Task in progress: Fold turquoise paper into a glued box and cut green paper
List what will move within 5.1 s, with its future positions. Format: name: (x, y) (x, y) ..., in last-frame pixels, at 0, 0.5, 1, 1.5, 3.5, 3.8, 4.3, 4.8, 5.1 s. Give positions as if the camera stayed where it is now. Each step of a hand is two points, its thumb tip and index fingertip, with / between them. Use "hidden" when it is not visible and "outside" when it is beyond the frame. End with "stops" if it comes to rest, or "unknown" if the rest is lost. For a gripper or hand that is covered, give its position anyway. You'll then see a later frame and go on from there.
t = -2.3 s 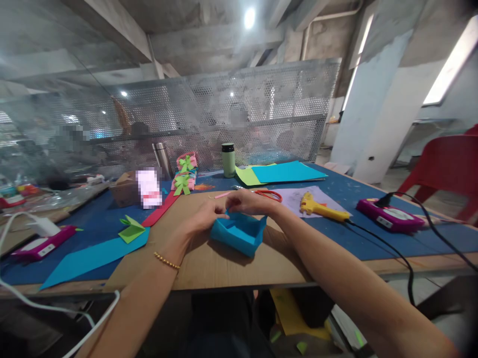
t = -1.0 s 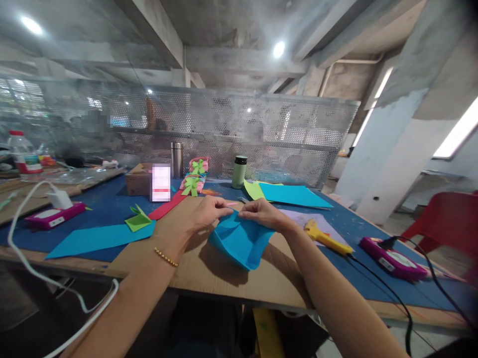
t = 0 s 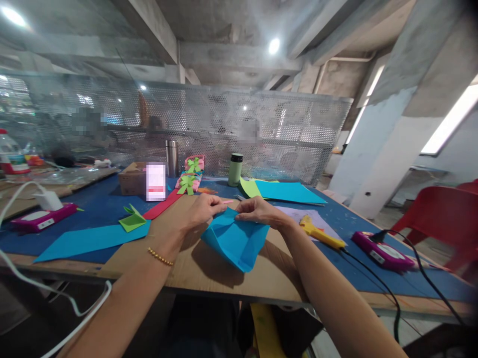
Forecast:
left hand: (229, 207)/(221, 215) (230, 206)/(222, 213) (238, 208)/(234, 216) (236, 212)/(224, 220) unknown
right hand: (236, 219)/(239, 221) (236, 210)/(237, 217) (231, 214)/(238, 216) (232, 212)/(240, 215) (230, 208)/(226, 211) (231, 207)/(228, 211) (235, 203)/(230, 204) (231, 206)/(235, 213) (230, 206)/(237, 214)

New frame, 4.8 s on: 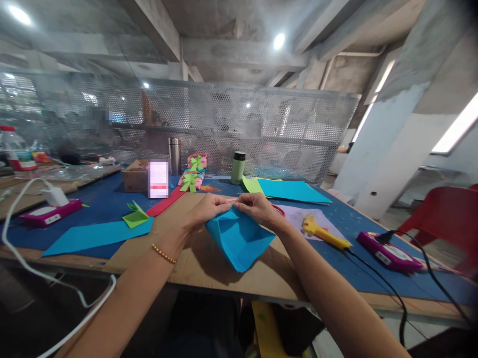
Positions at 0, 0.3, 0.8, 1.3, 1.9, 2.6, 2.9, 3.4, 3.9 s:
turquoise folded paper box: (240, 239) (240, 239) (240, 241) (239, 242) (242, 241) (243, 237) (244, 245) (240, 215) (242, 221)
left hand: (240, 207)/(237, 213) (239, 207)/(238, 213) (239, 208)/(238, 217) (238, 207)/(234, 213) (239, 211)/(227, 217) (235, 210)/(226, 216) (242, 219)/(233, 227) (231, 196)/(221, 206) (237, 203)/(235, 206)
right hand: (233, 204)/(238, 211) (233, 205)/(240, 212) (233, 207)/(243, 213) (233, 209)/(239, 214) (235, 209)/(239, 215) (238, 211)/(245, 216) (238, 211)/(245, 219) (247, 192)/(249, 201) (239, 197)/(251, 205)

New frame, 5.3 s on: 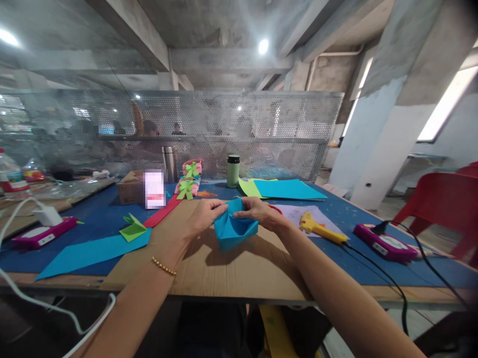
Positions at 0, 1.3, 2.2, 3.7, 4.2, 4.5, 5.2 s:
turquoise folded paper box: (235, 225) (237, 230) (236, 234) (231, 229) (233, 228) stops
right hand: (232, 217)/(236, 213) (231, 217)/(238, 216) (231, 209)/(238, 215) (236, 215)/(231, 218) (236, 205)/(238, 212) (238, 197)/(241, 206) (232, 207)/(235, 208)

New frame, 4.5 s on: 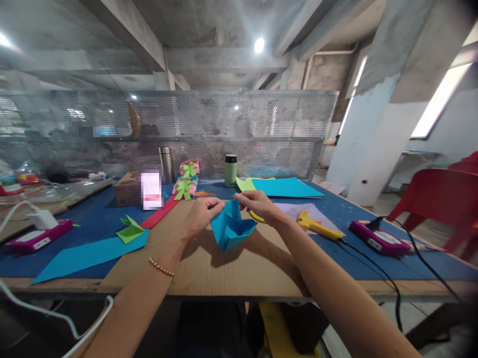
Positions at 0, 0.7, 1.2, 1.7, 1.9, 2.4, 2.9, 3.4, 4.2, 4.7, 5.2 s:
left hand: (228, 204)/(228, 212) (227, 205)/(231, 208) (229, 206)/(232, 210) (227, 204)/(228, 210) (230, 207)/(234, 209) (232, 208)/(233, 208) (230, 205)/(229, 210) (227, 204)/(226, 211) (225, 203)/(225, 208) (227, 200)/(218, 213) (227, 201)/(222, 211)
right hand: (235, 196)/(238, 206) (229, 206)/(233, 207) (229, 209)/(233, 208) (232, 199)/(233, 203) (229, 207)/(232, 207) (228, 208)/(230, 208) (230, 202)/(242, 207) (227, 203)/(230, 204) (226, 204)/(225, 205) (228, 206)/(223, 208) (226, 203)/(228, 209)

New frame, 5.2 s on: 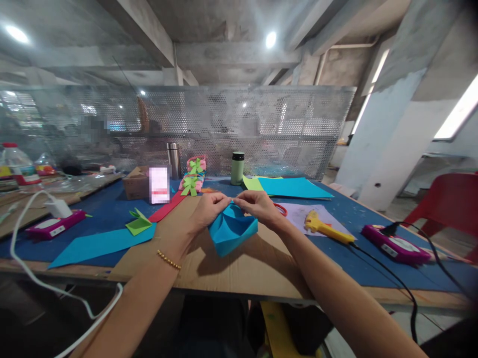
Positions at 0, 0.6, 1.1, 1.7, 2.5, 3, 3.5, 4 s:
left hand: (234, 199)/(229, 209) (237, 200)/(231, 209) (235, 200)/(229, 211) (235, 199)/(228, 211) (235, 199)/(231, 210) (236, 202)/(233, 209) (233, 196)/(233, 206) (236, 200)/(238, 205)

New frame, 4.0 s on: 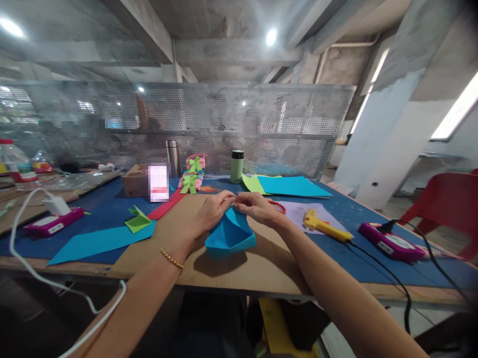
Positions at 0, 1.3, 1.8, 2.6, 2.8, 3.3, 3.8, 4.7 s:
turquoise folded paper box: (230, 232) (231, 241) (231, 229) (239, 217) (235, 217) (235, 223) (236, 226) (235, 227)
left hand: (236, 198)/(238, 203) (232, 195)/(237, 197) (211, 177)/(227, 193) (229, 203)/(231, 201) (229, 199)/(228, 199) (231, 200)/(233, 202) (232, 201)/(232, 206) (231, 202)/(228, 207)
right hand: (233, 206)/(241, 211) (224, 214)/(224, 217) (228, 209)/(230, 210) (238, 197)/(239, 200) (237, 197)/(239, 201) (235, 194)/(242, 205) (234, 197)/(239, 206) (233, 196)/(246, 206)

